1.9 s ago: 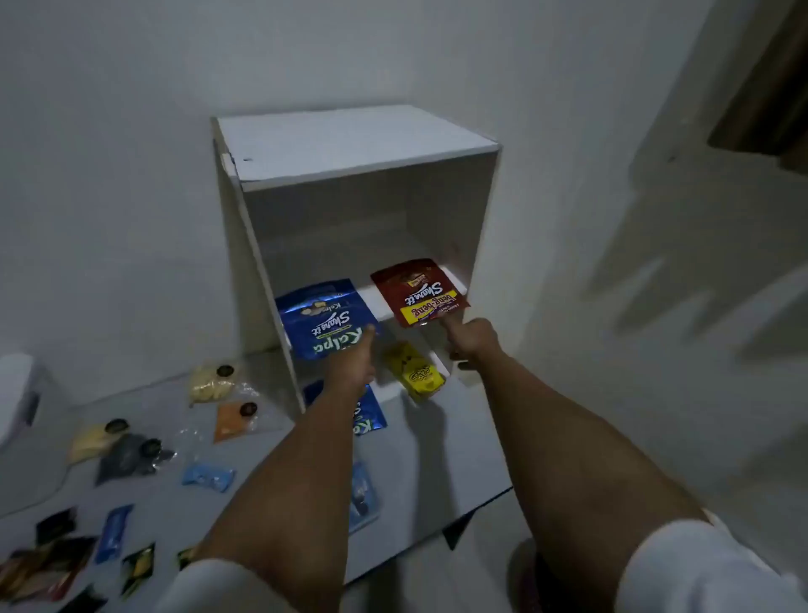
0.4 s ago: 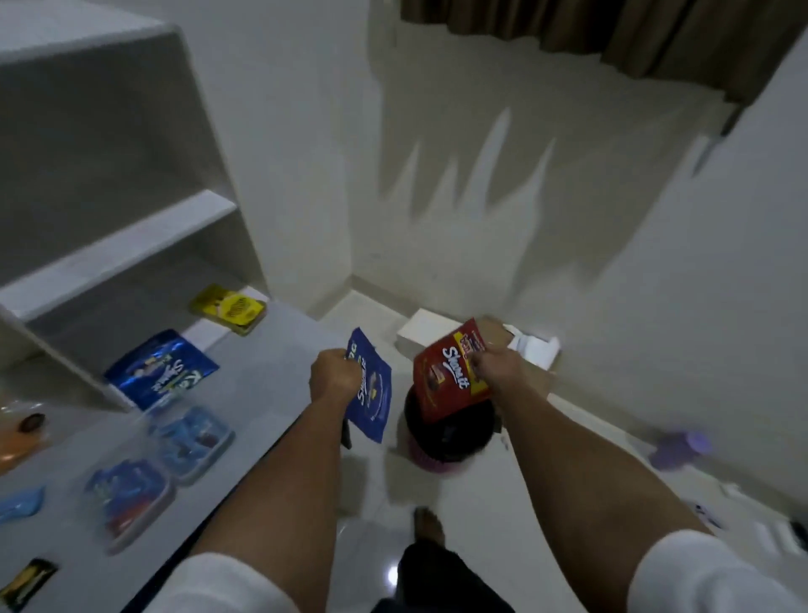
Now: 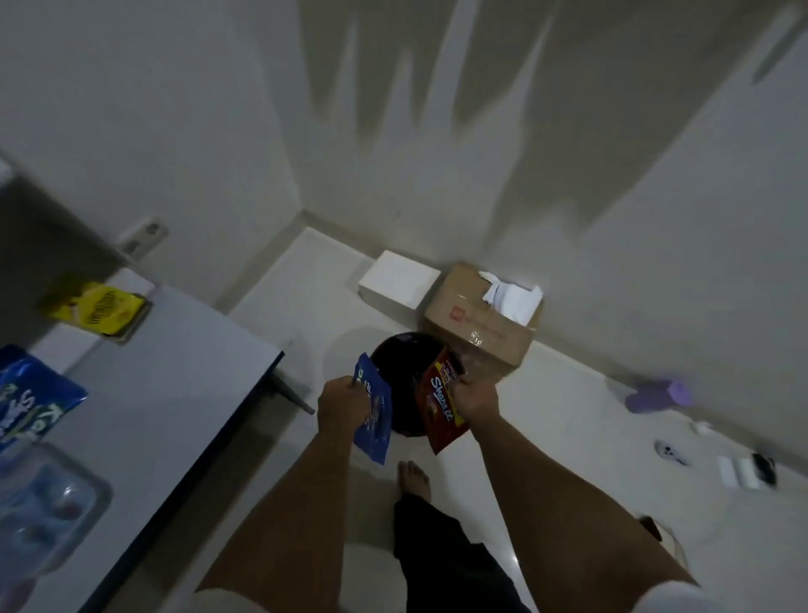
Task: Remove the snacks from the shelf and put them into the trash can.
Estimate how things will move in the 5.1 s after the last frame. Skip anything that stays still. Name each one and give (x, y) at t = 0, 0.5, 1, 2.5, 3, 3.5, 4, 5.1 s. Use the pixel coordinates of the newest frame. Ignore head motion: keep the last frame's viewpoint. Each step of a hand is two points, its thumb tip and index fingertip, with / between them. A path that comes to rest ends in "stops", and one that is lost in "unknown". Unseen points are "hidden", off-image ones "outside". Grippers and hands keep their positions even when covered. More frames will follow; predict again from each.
blue Kalpa snack pouch: (372, 407) (428, 390) (428, 390) hidden hidden hidden hidden hidden
red snack pouch: (441, 401) (400, 399) stops
blue Kalpa snack pouch: (28, 398) (28, 398) (28, 398) (63, 413) (89, 402) (72, 380) (248, 377) (417, 393)
yellow snack box: (98, 308) (98, 308) (98, 308) (95, 308) (114, 311) (129, 311) (326, 363) hidden
left hand: (354, 390)/(354, 404) (394, 346)/(379, 350) (250, 361)/(239, 372) outside (8, 427)/outside outside (173, 419)/(181, 411) (397, 352)/(384, 346)
right hand: (454, 384)/(450, 384) (448, 352)/(444, 352) (344, 341)/(347, 344) (75, 320)/(119, 290) (100, 325)/(139, 300) (135, 326)/(146, 324) (339, 390)/(342, 384) (457, 339)/(460, 344)

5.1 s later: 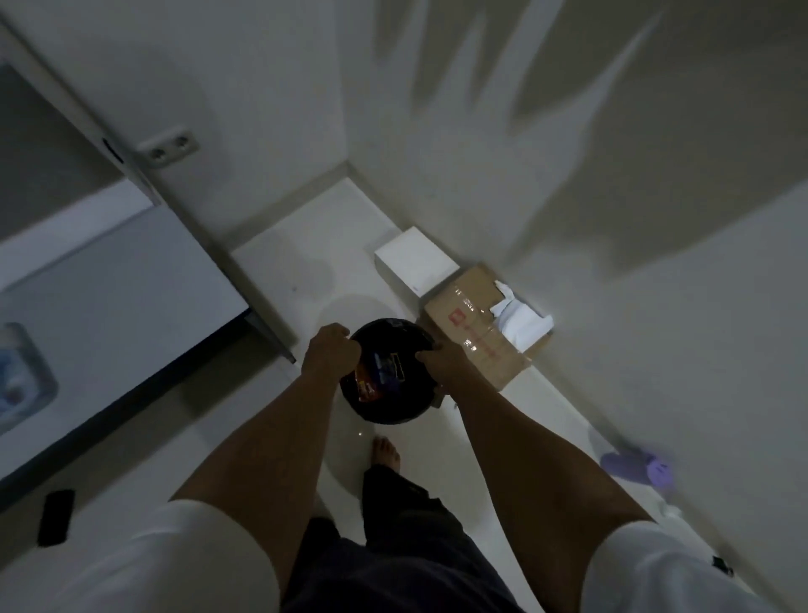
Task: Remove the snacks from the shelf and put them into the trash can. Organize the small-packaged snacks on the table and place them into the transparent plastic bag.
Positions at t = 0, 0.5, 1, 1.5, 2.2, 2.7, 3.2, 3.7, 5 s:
left hand: (353, 349)/(347, 337) (159, 361)/(161, 358) outside outside outside outside outside outside outside
right hand: (419, 356)/(422, 361) (307, 355)/(319, 346) outside outside outside outside outside outside outside

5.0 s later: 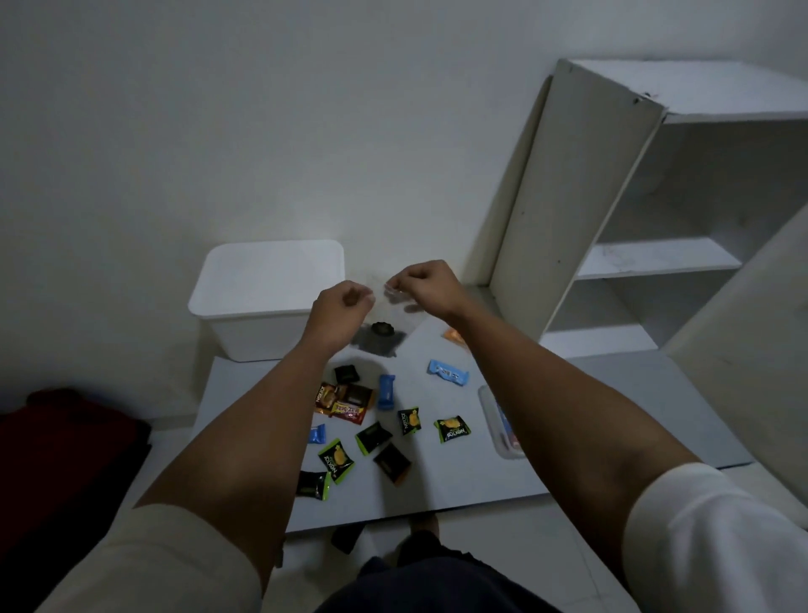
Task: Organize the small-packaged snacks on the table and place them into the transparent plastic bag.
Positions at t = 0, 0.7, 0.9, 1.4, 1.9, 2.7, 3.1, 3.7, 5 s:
clear zip bag of dark snacks: (381, 330) (386, 351) (398, 350) (402, 356) (387, 361) (385, 350) (400, 338) (396, 360) (413, 332)
left hand: (369, 296)/(371, 295) (374, 285)/(375, 300) (371, 296)/(375, 309) (382, 301)/(385, 314) (383, 302)/(387, 312) (376, 291)/(376, 297) (369, 285)/(378, 298) (391, 301)/(392, 322) (394, 296)/(398, 307)
right hand: (400, 284)/(389, 291) (405, 296)/(403, 296) (409, 300)/(406, 297) (397, 301)/(398, 307) (401, 305)/(403, 309) (410, 293)/(406, 297) (423, 285)/(415, 289) (406, 309)/(409, 316) (428, 324)/(425, 324)

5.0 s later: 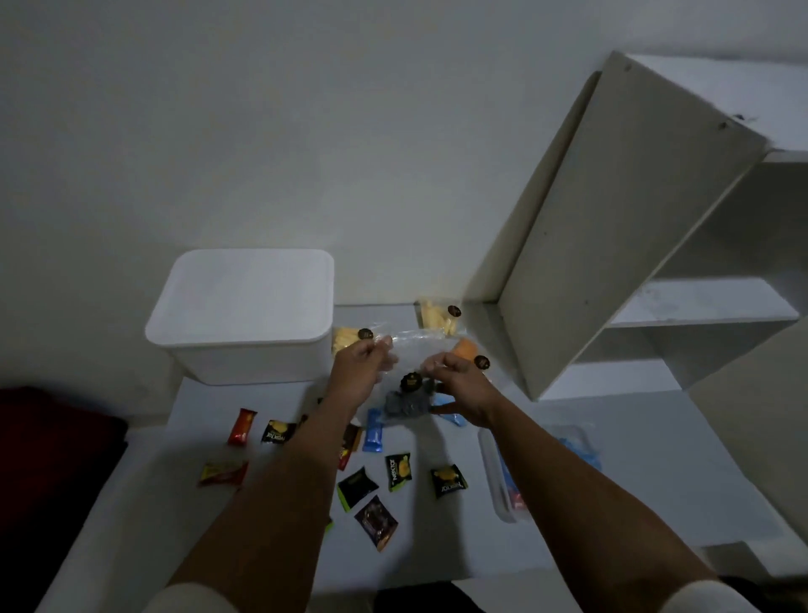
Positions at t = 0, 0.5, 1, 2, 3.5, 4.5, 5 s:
clear zip bag of dark snacks: (409, 384) (372, 286) (354, 292) stops
clear zip bag of yellow sticks: (352, 337) (352, 337) (352, 337) (387, 375) (375, 426) (382, 442) (390, 452)
left hand: (388, 340)/(392, 350) (373, 297)/(374, 298) (367, 307)/(358, 304) (388, 337)/(386, 354) (368, 391)/(377, 392) (371, 381)/(374, 402) (383, 388)/(386, 411)
right hand: (427, 372)/(424, 373) (388, 282)/(385, 282) (391, 299)/(387, 296) (391, 357)/(387, 353) (389, 410)/(390, 391) (405, 390)/(403, 385) (402, 394)/(398, 396)

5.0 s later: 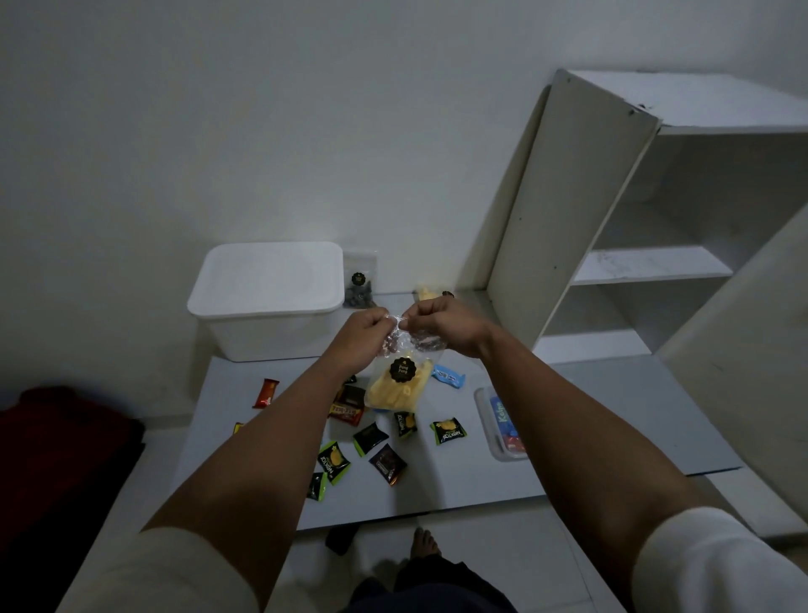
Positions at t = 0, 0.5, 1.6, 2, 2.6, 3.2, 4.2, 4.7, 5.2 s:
clear zip bag of yellow sticks: (399, 374) (395, 371) (398, 372) (398, 378) (396, 376) (401, 371) (396, 370) (401, 353) (399, 383)
left hand: (391, 321)/(394, 339) (389, 319)/(396, 327) (391, 320)/(400, 332) (396, 326)/(399, 347) (392, 328)/(391, 349) (384, 315)/(391, 336) (385, 318)/(391, 330) (389, 307)/(385, 334) (389, 343)/(396, 353)
right hand: (407, 326)/(403, 330) (406, 326)/(413, 329) (413, 332)/(416, 340) (407, 336)/(409, 343) (407, 333)/(409, 340) (431, 334)/(431, 339) (421, 336)/(418, 342) (423, 328)/(424, 335) (398, 354)/(403, 357)

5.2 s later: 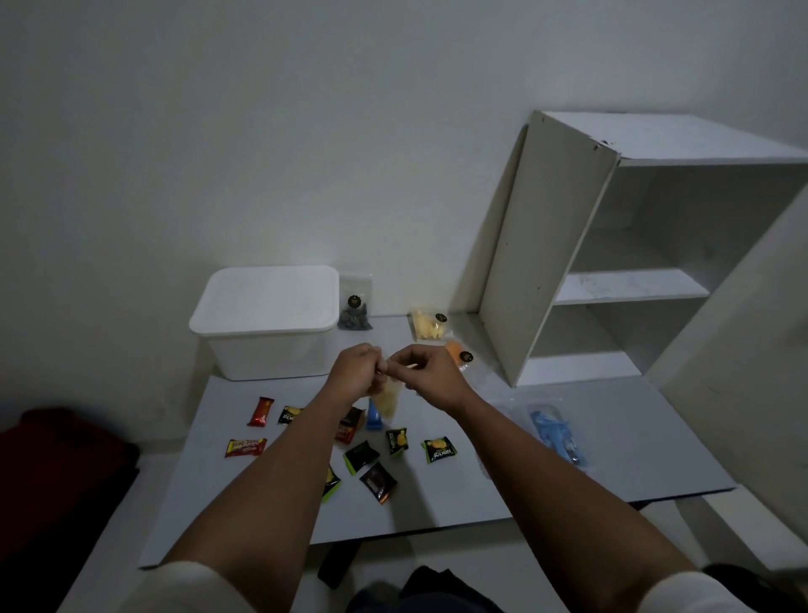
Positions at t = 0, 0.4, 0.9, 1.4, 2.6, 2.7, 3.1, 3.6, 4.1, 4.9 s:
clear zip bag of yellow sticks: (385, 394) (412, 395) (479, 392) (501, 383) (405, 307) (397, 303) (383, 312) stops
clear zip bag of pale yellow snacks: (431, 325) (431, 325) (431, 325) (431, 325) (431, 325) (431, 325) (431, 325) (431, 325) (437, 308) (488, 365)
left hand: (377, 357)/(383, 366) (403, 367)/(412, 384) (469, 368)/(475, 380) (496, 359)/(506, 370) (403, 323)/(395, 324) (394, 318)/(391, 317) (348, 335)/(347, 349) (415, 327)/(414, 330) (414, 317)/(408, 318) (479, 338)/(487, 357)
right hand: (384, 366)/(389, 369) (421, 368)/(420, 374) (484, 366)/(481, 374) (512, 374)/(506, 371) (424, 293)/(414, 292) (415, 289)/(405, 289) (400, 299)/(393, 295) (454, 319)/(467, 320) (465, 302)/(465, 303) (501, 341)/(485, 340)

